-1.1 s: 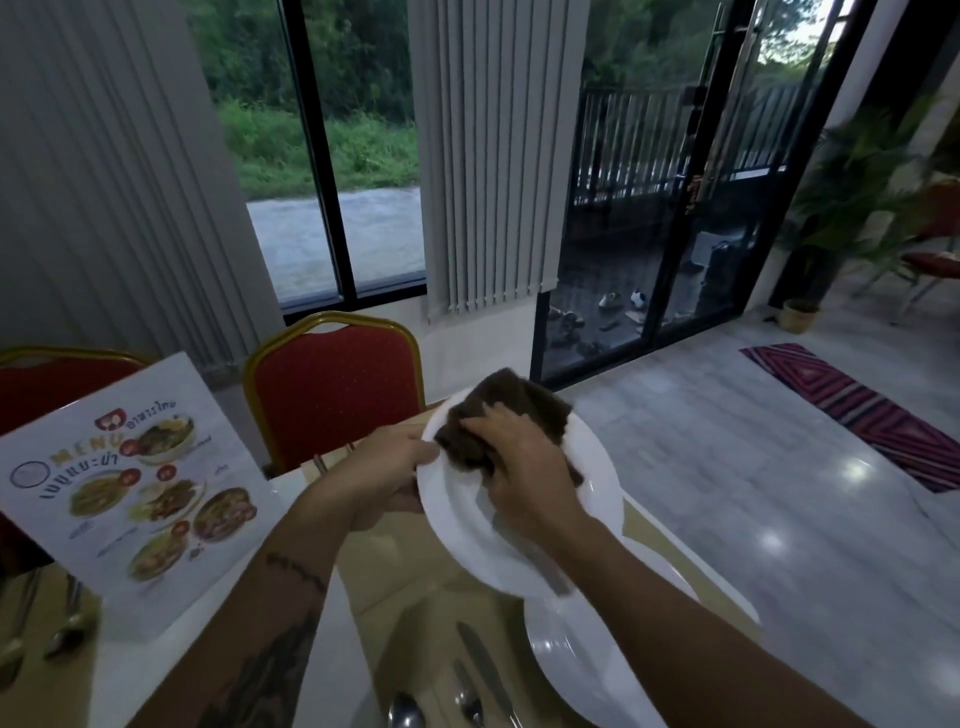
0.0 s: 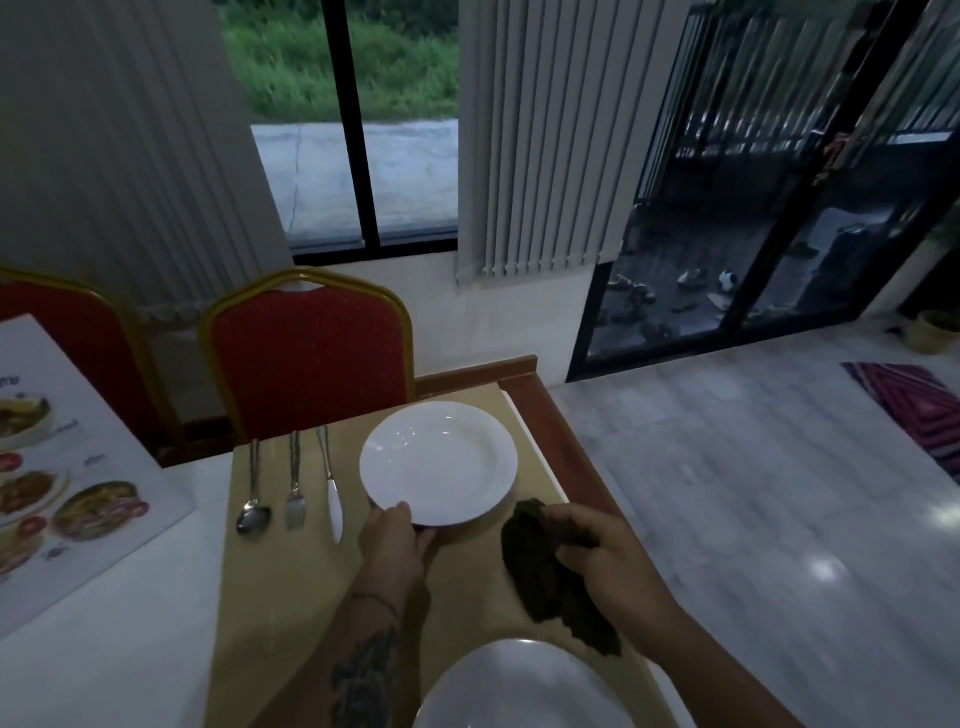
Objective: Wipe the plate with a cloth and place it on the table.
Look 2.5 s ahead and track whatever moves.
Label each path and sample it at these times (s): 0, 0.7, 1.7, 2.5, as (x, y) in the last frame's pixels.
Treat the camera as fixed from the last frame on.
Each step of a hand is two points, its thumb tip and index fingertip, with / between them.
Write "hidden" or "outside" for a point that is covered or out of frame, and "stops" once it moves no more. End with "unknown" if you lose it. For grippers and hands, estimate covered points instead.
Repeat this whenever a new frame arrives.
dark brown cloth: (550, 575) (495, 587) outside outside
left hand: (416, 510)/(403, 498) (407, 540)/(413, 530) outside outside
right hand: (569, 546)/(528, 525) (509, 538)/(491, 512) outside outside

